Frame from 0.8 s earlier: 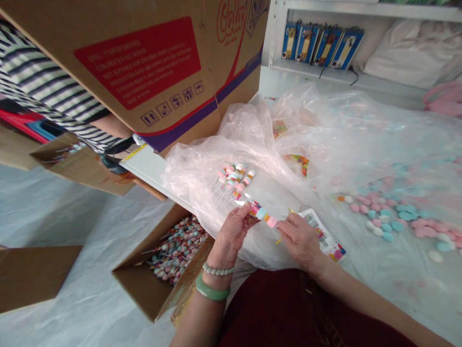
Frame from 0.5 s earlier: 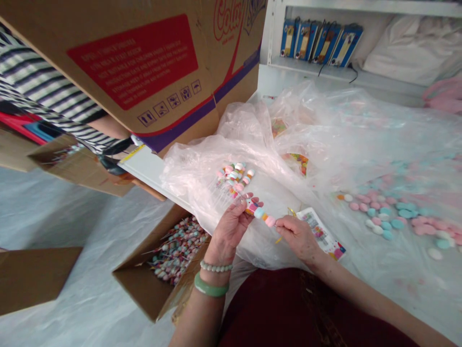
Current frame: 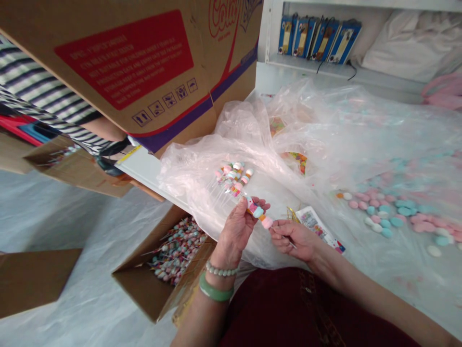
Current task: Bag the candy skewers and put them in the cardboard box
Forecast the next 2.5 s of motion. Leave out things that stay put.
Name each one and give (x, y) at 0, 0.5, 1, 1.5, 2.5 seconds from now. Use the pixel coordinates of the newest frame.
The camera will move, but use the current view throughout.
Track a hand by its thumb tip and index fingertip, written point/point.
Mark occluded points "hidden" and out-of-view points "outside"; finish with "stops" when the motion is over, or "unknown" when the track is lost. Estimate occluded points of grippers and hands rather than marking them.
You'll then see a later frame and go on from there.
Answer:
left hand: (245, 197)/(256, 201) (241, 195)/(249, 195) (242, 198)/(251, 200) (247, 198)/(254, 202) (239, 192)/(246, 192)
right hand: (273, 233)/(275, 233) (271, 235)/(274, 233) (269, 227)/(273, 232) (266, 225)/(268, 227) (270, 228)/(273, 228)

